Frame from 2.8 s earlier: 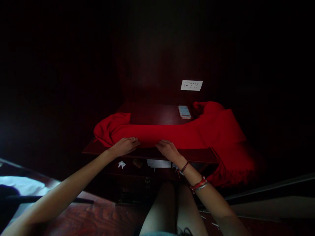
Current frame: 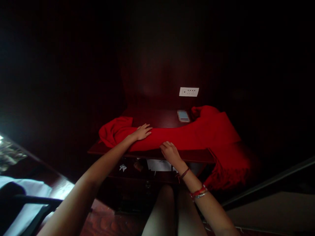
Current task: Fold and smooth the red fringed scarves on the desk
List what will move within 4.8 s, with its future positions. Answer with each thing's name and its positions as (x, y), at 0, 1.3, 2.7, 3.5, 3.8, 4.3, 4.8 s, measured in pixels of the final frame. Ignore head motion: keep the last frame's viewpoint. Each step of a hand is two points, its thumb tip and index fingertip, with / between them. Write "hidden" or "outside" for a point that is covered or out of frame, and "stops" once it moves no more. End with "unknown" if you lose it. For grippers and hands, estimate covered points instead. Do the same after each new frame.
red fringed scarf: (170, 137) (184, 129) (182, 131) (174, 132) (176, 132) stops
left hand: (151, 133)/(152, 128) (214, 101)/(218, 100) (161, 130)/(161, 120) (125, 131)/(129, 128) (144, 126)/(148, 121) (141, 123)/(144, 122) (128, 128)/(131, 126)
right hand: (162, 148)/(160, 148) (238, 124)/(233, 123) (198, 138)/(195, 133) (188, 143)/(185, 141) (193, 140)/(189, 134) (207, 135)/(204, 134) (205, 144)/(203, 140)

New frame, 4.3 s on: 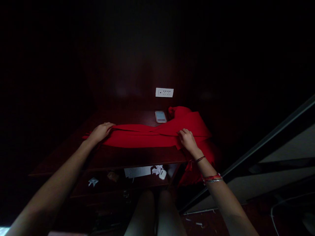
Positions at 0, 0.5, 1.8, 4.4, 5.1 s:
red fringed scarf: (153, 136) (152, 137) (149, 142) (144, 144) (149, 142)
left hand: (112, 128)/(116, 126) (96, 136)/(100, 133) (110, 152)/(114, 152) (92, 155)/(104, 153) unknown
right hand: (181, 135)/(178, 134) (179, 144)/(177, 140) (181, 147)/(179, 147) (170, 152)/(168, 152) (185, 147)/(182, 140)

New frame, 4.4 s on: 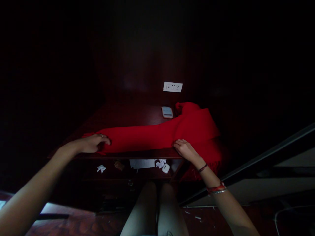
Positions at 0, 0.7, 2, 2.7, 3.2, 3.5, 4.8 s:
right hand: (175, 148)/(173, 147) (191, 144)/(188, 137) (198, 143)/(194, 140) (184, 136)/(186, 127) (173, 128)/(173, 122) (176, 124)/(178, 116) (151, 138)/(150, 134)

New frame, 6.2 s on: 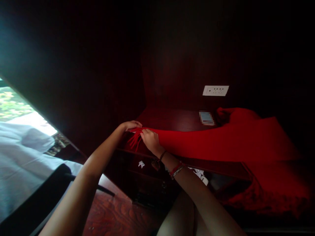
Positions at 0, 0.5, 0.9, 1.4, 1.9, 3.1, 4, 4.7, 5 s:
red fringed scarf: (199, 145) (198, 144) (195, 144) (194, 144) (191, 143) (197, 138) (248, 143) (245, 141) (246, 135)
left hand: (142, 128)/(143, 127) (145, 134)/(143, 133) (156, 133)/(156, 129) (178, 133)/(177, 133) (170, 132)/(169, 132) (180, 124)/(180, 124) (272, 124)/(265, 118) (272, 129)/(273, 128) (266, 114)/(279, 112)
right hand: (141, 135)/(142, 135) (152, 152)/(151, 147) (172, 154)/(170, 151) (201, 159)/(197, 156) (187, 154)/(186, 154) (199, 147)/(191, 139) (292, 152)/(286, 150) (273, 147)/(278, 145) (276, 141)/(286, 127)

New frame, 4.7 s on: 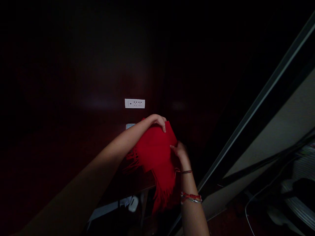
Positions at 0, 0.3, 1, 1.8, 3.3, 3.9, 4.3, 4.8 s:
red fringed scarf: (155, 146) (149, 143) (70, 122) (109, 94) (88, 152) (81, 149) (85, 150) (87, 152)
left hand: (165, 132)/(167, 131) (154, 123)/(162, 120) (48, 73)/(62, 81) (89, 75)/(97, 65) (54, 154)/(56, 147) (39, 145)/(45, 139) (50, 146)/(56, 140) (50, 149)/(54, 140)
right hand: (171, 145)/(174, 142) (167, 142)/(171, 129) (99, 108)/(100, 101) (109, 72)/(109, 67) (114, 148)/(118, 145) (100, 144)/(104, 134) (105, 147)/(109, 142) (116, 143)/(117, 141)

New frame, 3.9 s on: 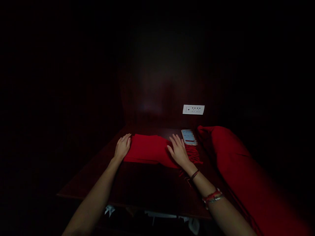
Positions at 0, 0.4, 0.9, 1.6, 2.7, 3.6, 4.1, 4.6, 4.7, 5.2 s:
red fringed scarf: (153, 149) (153, 149) (153, 151) (150, 150) (162, 157) (160, 157) (155, 156) (155, 156) (156, 156) (159, 159)
left hand: (130, 140)/(132, 135) (133, 141)/(135, 136) (133, 143)/(134, 136) (116, 144)/(120, 140) (150, 147)/(149, 139) (165, 153)/(164, 147) (166, 155)/(166, 148) unknown
right hand: (168, 147)/(170, 138) (168, 151)/(169, 146) (176, 149)/(176, 147) (182, 140)/(182, 137) (227, 133)/(222, 129) (201, 143)/(198, 139) (200, 144)/(201, 137) (223, 145)/(217, 141) (225, 142)/(223, 139) (241, 140)/(237, 136)

